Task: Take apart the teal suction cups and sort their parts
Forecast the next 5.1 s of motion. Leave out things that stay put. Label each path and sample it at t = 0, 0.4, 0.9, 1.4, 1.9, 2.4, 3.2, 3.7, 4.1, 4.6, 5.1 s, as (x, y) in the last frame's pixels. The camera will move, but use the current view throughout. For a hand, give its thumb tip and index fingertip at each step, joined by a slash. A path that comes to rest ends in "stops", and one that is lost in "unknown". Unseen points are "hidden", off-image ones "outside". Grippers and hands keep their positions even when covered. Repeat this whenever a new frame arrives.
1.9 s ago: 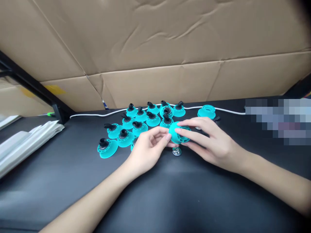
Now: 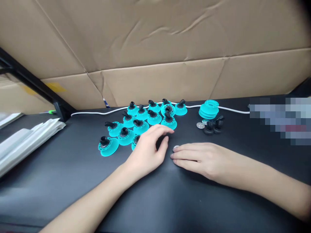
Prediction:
perforated metal disc: (176, 149) hidden hidden hidden hidden hidden hidden hidden hidden hidden (201, 124)
teal suction cup: (169, 124) (170, 124) (173, 129) (179, 145) (182, 147) stops
black elbow fitting: (168, 117) (169, 117) (172, 123) (180, 138) (183, 140) (182, 140) (181, 141) (181, 140) (181, 140) (182, 139) (183, 142)
left hand: (168, 137)/(176, 136) (169, 142)/(177, 132) (172, 146)/(180, 139) (180, 153)/(179, 139) (184, 156)/(181, 140) (185, 156)/(181, 138) (183, 154)/(180, 140) (183, 155)/(181, 137) (183, 155)/(181, 137) (183, 154)/(181, 138) (183, 155)/(180, 141)
right hand: (188, 163)/(175, 164) (200, 137)/(188, 138) (195, 133)/(186, 129) (188, 142)/(179, 133) (179, 143)/(182, 138) (182, 145)/(177, 137) (185, 145)/(180, 139) (186, 140)/(177, 137) (182, 145)/(174, 137) (182, 146)/(177, 134) (185, 145)/(177, 144)

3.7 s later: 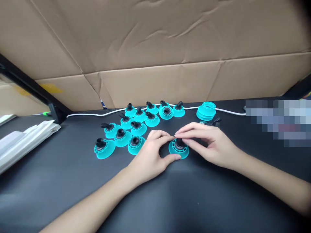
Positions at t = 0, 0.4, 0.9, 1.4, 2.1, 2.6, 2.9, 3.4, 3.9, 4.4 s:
right hand: (184, 142)/(175, 139) (180, 148)/(172, 139) (180, 148)/(175, 136) (183, 147)/(175, 146) (185, 145)/(177, 142) (180, 145)/(173, 138) (183, 147)/(171, 138) (181, 148)/(174, 139) (183, 148)/(172, 139) (181, 149)/(173, 136)

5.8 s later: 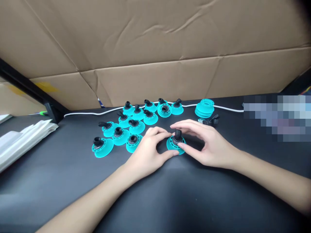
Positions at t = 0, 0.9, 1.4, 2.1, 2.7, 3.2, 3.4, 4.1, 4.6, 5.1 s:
teal suction cup: (176, 145) (176, 145) (175, 144) (175, 144) (177, 139) (176, 140) (175, 139) (175, 138) (175, 135) (177, 129)
black elbow fitting: (178, 137) (194, 134) (197, 133) hidden hidden hidden hidden hidden hidden hidden
left hand: (178, 153)/(175, 137) (177, 153)/(175, 138) (177, 153)/(174, 138) (176, 152)/(176, 137) (169, 148)/(177, 148) (172, 151)/(178, 144) (171, 150)/(179, 142) (169, 145)/(176, 140) (170, 140)/(176, 135) (170, 132)/(174, 138)
right hand: (180, 145)/(171, 129) (192, 142)/(191, 131) (198, 135)/(192, 132) (192, 133)/(188, 128) (186, 150)/(182, 150) (186, 147)/(176, 144) (185, 147)/(173, 143) (184, 145)/(174, 143) (185, 146)/(176, 140) (185, 140)/(174, 130)

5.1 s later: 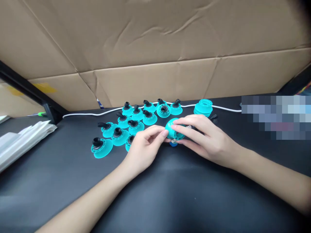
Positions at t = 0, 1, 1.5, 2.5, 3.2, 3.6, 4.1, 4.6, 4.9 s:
teal suction cup: (175, 129) (204, 106) (206, 104) stops
perforated metal disc with blue base: (173, 142) (174, 142) (176, 141) (186, 128) (186, 128) hidden hidden hidden hidden
teal suction cup: (130, 144) (130, 144) (130, 144) (138, 143) (170, 139) (173, 145) stops
black elbow fitting: (131, 140) (131, 140) (131, 140) hidden (171, 135) (176, 141) (175, 139) stops
left hand: (169, 132)/(172, 137) (171, 147)/(179, 142) (176, 146)/(179, 143) (144, 138)/(141, 134) (175, 145)/(175, 128) (178, 155)/(174, 139) stops
right hand: (183, 139)/(172, 129) (204, 106)/(199, 101) (204, 108)/(201, 97) (195, 127)/(190, 126) (190, 140)/(185, 129) (176, 148)/(173, 140) (177, 143)/(173, 139) (178, 136)/(173, 132) (178, 136)/(173, 132)

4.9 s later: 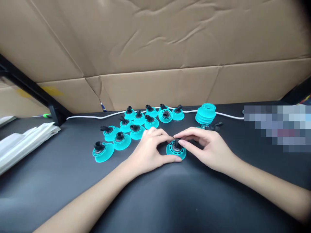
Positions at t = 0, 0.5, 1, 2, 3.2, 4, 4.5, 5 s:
right hand: (180, 143)/(175, 139) (179, 145)/(175, 138) (181, 147)/(171, 139) (182, 151)/(173, 150) (179, 149)/(171, 141) (180, 151)/(174, 140) (182, 151)/(172, 143) (180, 152)/(173, 139)

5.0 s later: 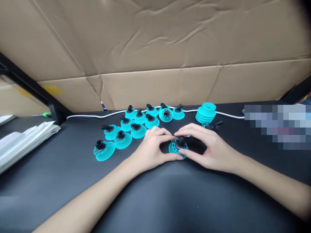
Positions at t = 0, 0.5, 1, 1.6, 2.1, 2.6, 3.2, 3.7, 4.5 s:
teal suction cup: (178, 150) (178, 149) (178, 149) (178, 149) (179, 149) (178, 148) (178, 148) (176, 148) (175, 141)
black elbow fitting: (180, 142) (179, 142) (181, 144) (181, 141) (179, 142) (180, 143) (181, 142) (194, 138) hidden
left hand: (184, 161)/(181, 141) (184, 159)/(180, 142) (184, 160)/(181, 142) (183, 160)/(180, 141) (184, 160)/(179, 144) (183, 159)/(180, 140) (183, 159)/(180, 140) (180, 159)/(178, 142) (172, 146)/(182, 136)
right hand: (182, 150)/(175, 137) (181, 149)/(173, 137) (184, 149)/(172, 139) (184, 148)/(174, 138) (182, 150)/(173, 138) (184, 148)/(175, 136) (182, 148)/(175, 134) (195, 146)/(186, 140) (190, 140)/(182, 133)

